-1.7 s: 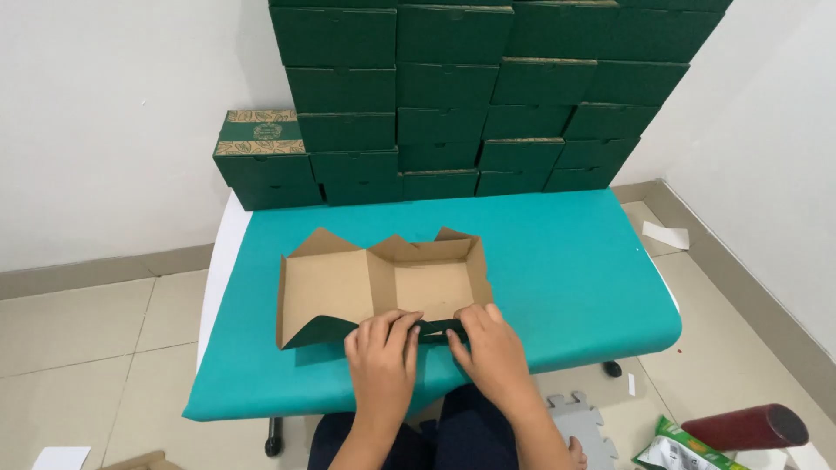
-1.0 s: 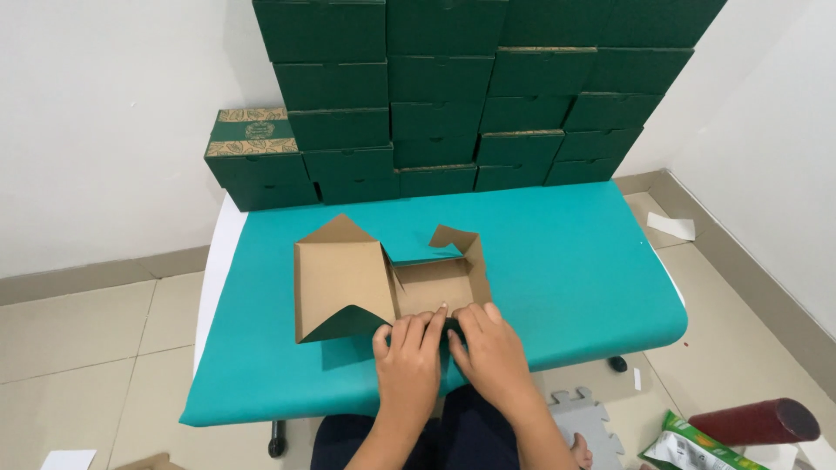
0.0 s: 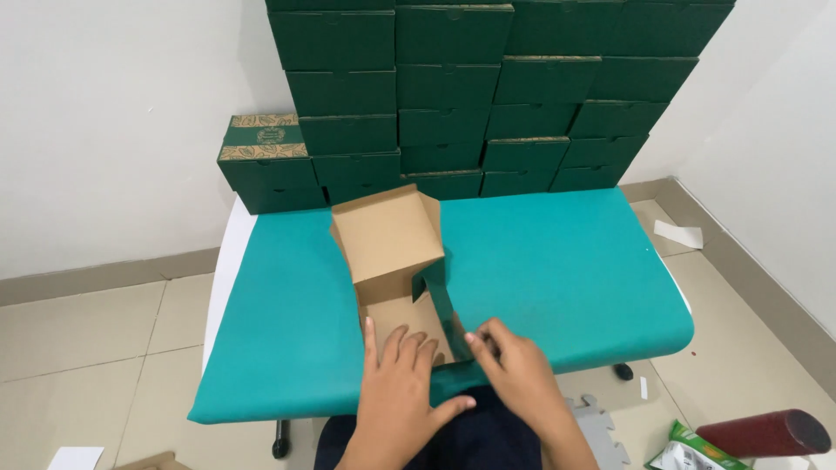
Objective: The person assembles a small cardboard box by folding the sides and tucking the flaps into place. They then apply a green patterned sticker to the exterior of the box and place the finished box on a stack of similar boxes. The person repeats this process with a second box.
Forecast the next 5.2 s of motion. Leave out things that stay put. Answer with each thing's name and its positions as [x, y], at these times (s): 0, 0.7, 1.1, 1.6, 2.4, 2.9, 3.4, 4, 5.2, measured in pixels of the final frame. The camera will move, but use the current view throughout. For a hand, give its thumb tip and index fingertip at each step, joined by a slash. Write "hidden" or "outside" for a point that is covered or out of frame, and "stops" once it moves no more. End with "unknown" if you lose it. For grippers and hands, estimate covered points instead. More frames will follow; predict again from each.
dark green cardboard box with gold leaf pattern: [402, 290] [433, 285] [460, 269] [468, 267] [466, 265] [468, 262] [465, 262] [465, 263] [437, 274]
left hand: [477, 401]/[435, 355] [401, 344]/[412, 338] [423, 306]/[421, 300] [431, 310]/[426, 310] [430, 321]/[422, 305] [429, 319]/[425, 301] [421, 304]/[417, 279] [436, 322]/[423, 278] [376, 238]/[382, 232]
right hand: [468, 340]/[477, 350] [456, 321]/[451, 285] [495, 313]/[490, 312] [489, 309]/[485, 302] [460, 305]/[446, 291] [442, 307]/[435, 303] [443, 308]/[434, 307] [445, 307]/[434, 304] [466, 286]/[478, 312]

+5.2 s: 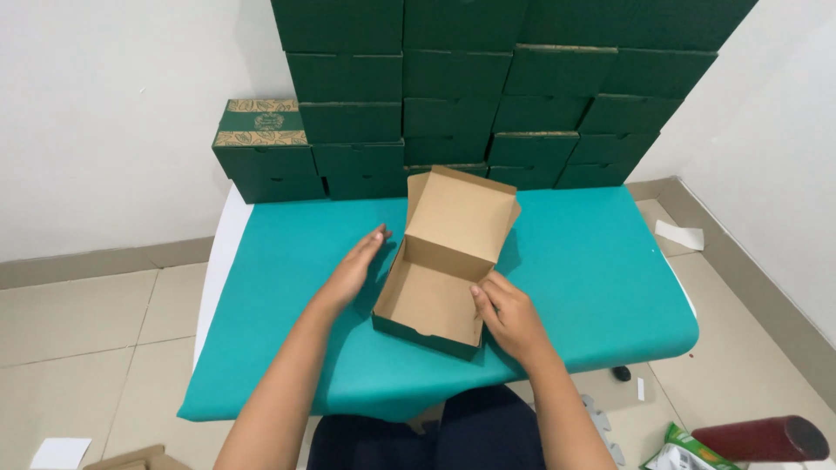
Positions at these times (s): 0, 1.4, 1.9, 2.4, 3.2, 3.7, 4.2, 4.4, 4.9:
dark green cardboard box with gold leaf pattern: [441, 272] [407, 210] stops
left hand: [380, 232]/[386, 226] [355, 181]/[358, 170] [358, 189]/[362, 161] [352, 200]/[361, 159] [350, 200]/[363, 160] [352, 204]/[363, 161] [357, 200]/[354, 191] [356, 199]/[353, 196] [359, 204]/[360, 197]
right hand: [471, 285]/[482, 311] [453, 172]/[442, 163] [442, 169]/[434, 154] [444, 172]/[435, 155] [452, 179]/[435, 156] [455, 178]/[436, 157] [452, 176]/[436, 157] stops

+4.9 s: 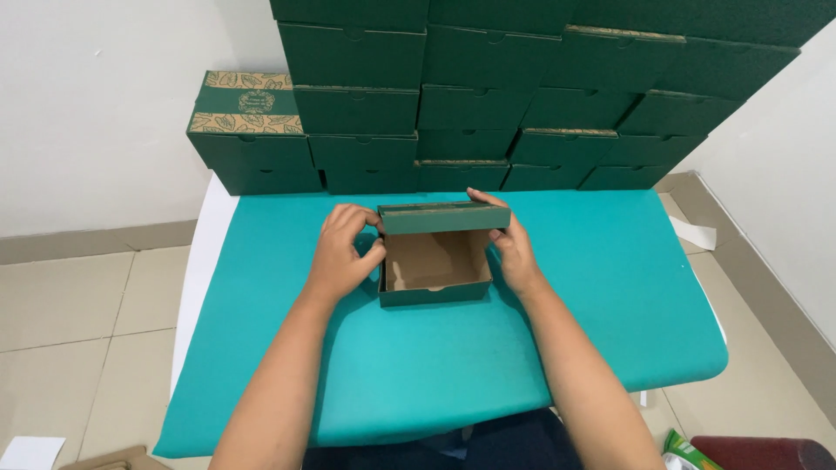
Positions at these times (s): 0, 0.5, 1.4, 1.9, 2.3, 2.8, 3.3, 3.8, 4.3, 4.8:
dark green cardboard box with gold leaf pattern: [438, 253] [438, 253] [437, 252] [438, 251] [437, 251] [436, 250] [437, 249] [467, 236] [462, 233] [461, 234]
left hand: [379, 242]/[381, 235] [376, 244]/[383, 197] [383, 268]/[394, 210] [400, 271]/[392, 222] [500, 336]/[497, 316] [480, 311]/[493, 277] [486, 311]/[497, 288] [453, 299]/[432, 208] [433, 277]/[431, 220] [434, 274]/[437, 240]
right hand: [491, 226]/[471, 192] [490, 228]/[472, 193] [489, 228]/[470, 195] [484, 233]/[466, 197] [485, 235]/[464, 202] [503, 249]/[466, 203] [480, 230]/[465, 207] [524, 236]/[502, 203] [494, 246]/[499, 193] [499, 240]/[495, 204]

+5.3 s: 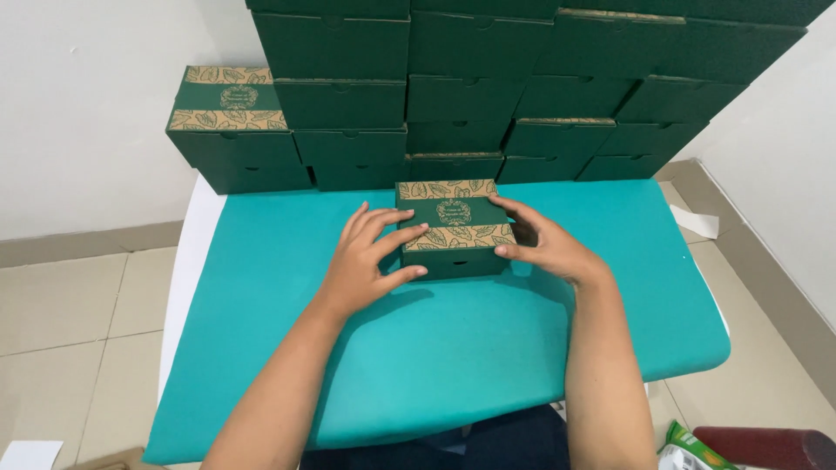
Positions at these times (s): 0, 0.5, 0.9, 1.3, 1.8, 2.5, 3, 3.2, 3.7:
dark green cardboard box with gold leaf pattern: [453, 227] [453, 227] [453, 227] [454, 227] [454, 227] [455, 226] [456, 229] [443, 243] [257, 262]
left hand: [428, 271]/[428, 231] [422, 262]/[425, 225] [429, 275]/[431, 230] [426, 274]/[429, 230] [422, 261]/[428, 232] [438, 284]/[444, 243] [428, 257]/[392, 188] [440, 296]/[376, 249] [273, 301]/[177, 259]
right hand: [486, 255]/[489, 198] [487, 259]/[488, 196] [485, 252]/[489, 198] [485, 259]/[488, 198] [483, 260]/[487, 197] [487, 233]/[508, 174] [477, 268]/[492, 189] [478, 281]/[492, 220] [347, 271]/[326, 220]

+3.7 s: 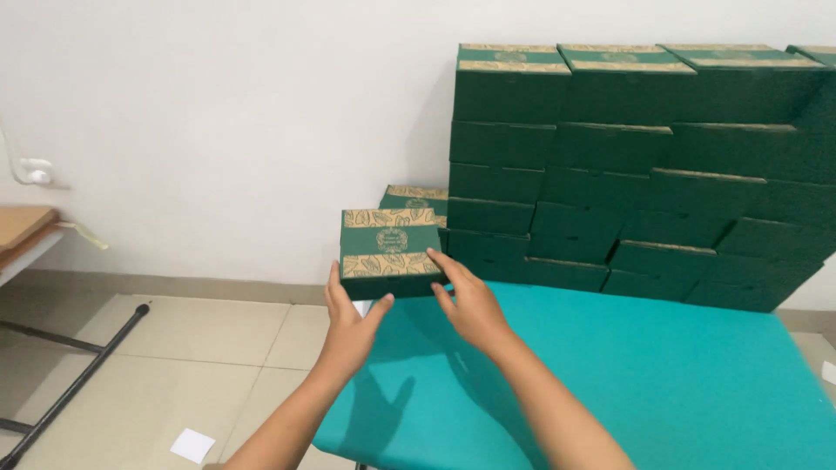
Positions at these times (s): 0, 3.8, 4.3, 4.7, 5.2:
dark green cardboard box with gold leaf pattern: [392, 252] [381, 209] stops
stack of flat cardboard box blanks: [244, 419] [244, 419] outside [294, 388] [354, 399]
right hand: [437, 287]/[428, 250] [468, 418]/[455, 395] outside [324, 456]/[286, 458] [456, 373]/[454, 347]

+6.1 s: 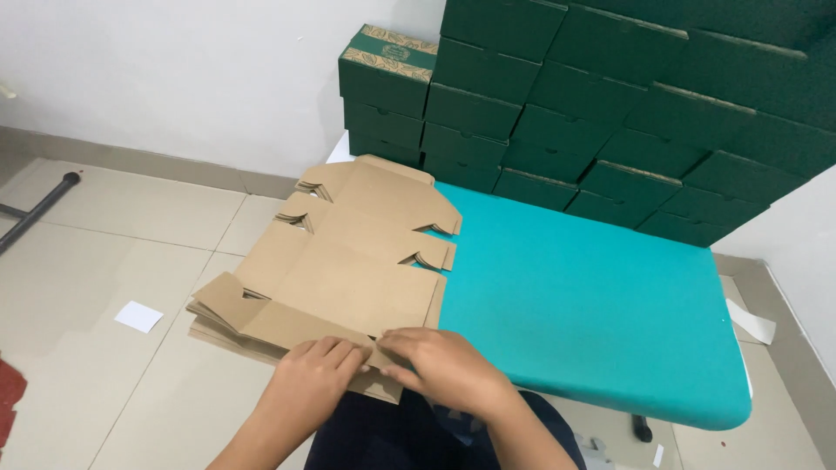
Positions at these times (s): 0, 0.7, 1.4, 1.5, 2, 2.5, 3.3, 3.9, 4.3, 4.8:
cardboard box blank with green floral print: [337, 261] [352, 261] [554, 301] [555, 302] [545, 296] [541, 296] [547, 298] [547, 301] [552, 296] [564, 312]
left hand: [345, 368]/[361, 355] [271, 327]/[302, 307] [525, 359]/[559, 349] [531, 341]/[562, 330] [516, 383]/[529, 345] [510, 381]/[526, 350] [545, 401]/[541, 335] [536, 398]/[537, 338] [505, 334]/[482, 285] [520, 342]/[497, 295]
right hand: [383, 370]/[379, 340] [419, 317]/[399, 311] [662, 396]/[656, 380] [632, 380]/[649, 359] [542, 356]/[539, 344] [554, 385]/[551, 366] [572, 282]/[565, 270] [550, 359]/[543, 343] [569, 363]/[614, 324] [602, 363]/[625, 357]

